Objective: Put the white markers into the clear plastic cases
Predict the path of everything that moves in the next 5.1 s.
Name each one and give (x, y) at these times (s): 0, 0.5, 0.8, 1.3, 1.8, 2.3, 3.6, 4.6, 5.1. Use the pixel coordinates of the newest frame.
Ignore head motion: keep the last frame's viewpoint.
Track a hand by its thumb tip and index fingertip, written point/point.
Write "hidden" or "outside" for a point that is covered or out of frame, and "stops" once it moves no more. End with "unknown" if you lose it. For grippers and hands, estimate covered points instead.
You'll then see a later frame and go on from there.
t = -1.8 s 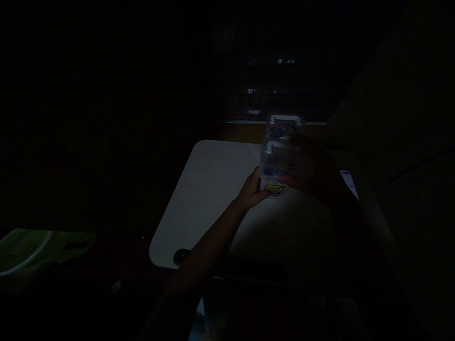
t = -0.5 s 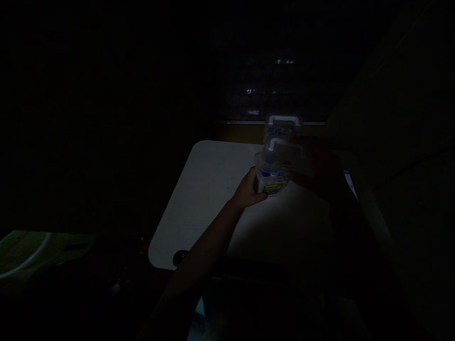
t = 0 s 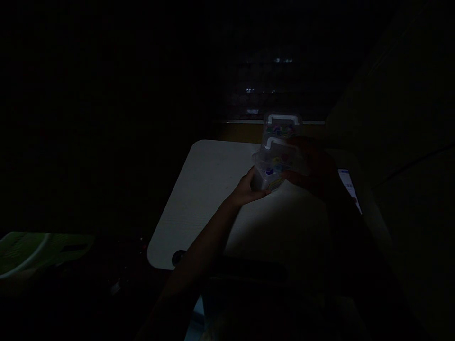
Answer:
clear lid with white handle: (283, 154) (276, 158) (280, 156) (272, 159) (274, 159) (274, 159) (277, 161) (278, 157) (281, 155)
left hand: (272, 194)/(265, 166) (272, 196)/(268, 169) (272, 198)/(266, 168) (274, 203)/(266, 166) (273, 202)/(268, 172) (273, 200)/(266, 170) (273, 200)/(265, 169) (273, 198)/(254, 158) (273, 200)/(255, 158)
right hand: (280, 174)/(285, 142) (275, 177)/(278, 147) (277, 174)/(284, 144) (272, 175)/(276, 149) (275, 176)/(279, 150) (274, 176)/(279, 150) (277, 180)/(277, 149) (274, 180)/(278, 147) (274, 178)/(280, 147)

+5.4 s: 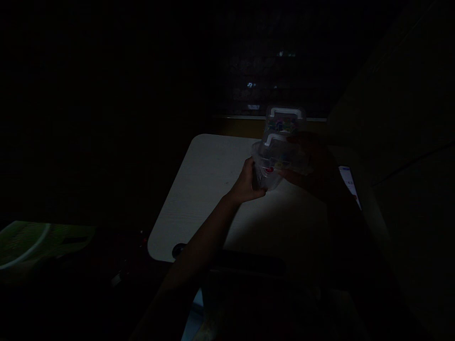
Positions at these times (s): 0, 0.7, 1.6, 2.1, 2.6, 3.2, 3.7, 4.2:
clear lid with white handle: (285, 151) (282, 152) (284, 158) (282, 158) (279, 155) (278, 158) stops
left hand: (269, 194)/(258, 155) (272, 194)/(262, 159) (262, 189)/(260, 165) (258, 191)/(261, 167) (259, 194)/(264, 168) stops
right hand: (278, 173)/(285, 142) (278, 172)/(284, 144) (279, 178)/(283, 149) (280, 176)/(283, 145) (276, 178)/(281, 139) (277, 178)/(278, 146) (277, 178)/(278, 143) (280, 183)/(280, 145)

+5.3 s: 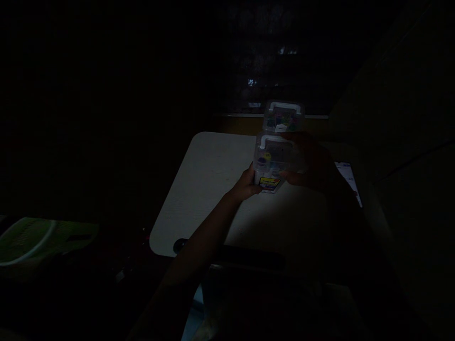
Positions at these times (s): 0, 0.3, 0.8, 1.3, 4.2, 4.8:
clear plastic marker case: (271, 172) (271, 172) (271, 174) (271, 172) (235, 142) (234, 139)
clear lid with white handle: (279, 152) (279, 152) (280, 154) (278, 153) (234, 115) (232, 112)
clear plastic marker case: (283, 120) (283, 120) (283, 120) (283, 120) (279, 135) (281, 140)
left hand: (262, 190)/(265, 164) (262, 190)/(266, 166) (263, 190)/(266, 167) (263, 190)/(267, 164) (233, 161)/(234, 149) (240, 156)/(231, 144)
right hand: (279, 174)/(278, 138) (278, 174)/(278, 140) (279, 178)/(280, 140) (274, 174)/(278, 141) (272, 158)/(279, 138) (275, 159)/(280, 148)

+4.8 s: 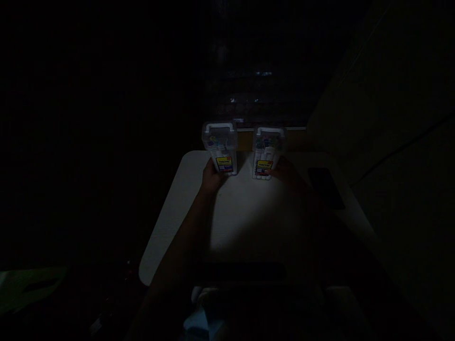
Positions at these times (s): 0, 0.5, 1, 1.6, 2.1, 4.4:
clear plastic marker case: (267, 153) (267, 159) (267, 163) stops
left hand: (230, 171)/(221, 160) (250, 187)/(246, 172) (271, 187)/(258, 168) stops

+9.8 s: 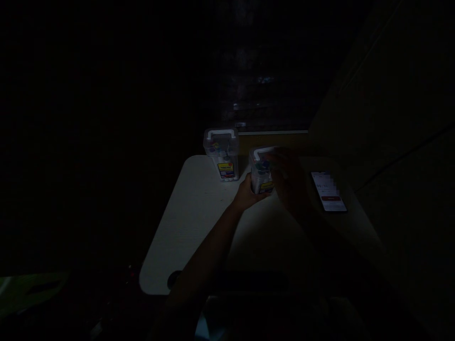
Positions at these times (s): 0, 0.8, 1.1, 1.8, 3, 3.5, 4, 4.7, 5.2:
clear plastic marker case: (264, 170) (264, 170) (265, 170) (266, 170) (270, 173) (270, 173) (265, 175) (249, 192) (253, 195)
right hand: (274, 170)/(263, 157) (273, 169)/(260, 155) (268, 175)/(260, 156) (263, 175)/(261, 156) unknown

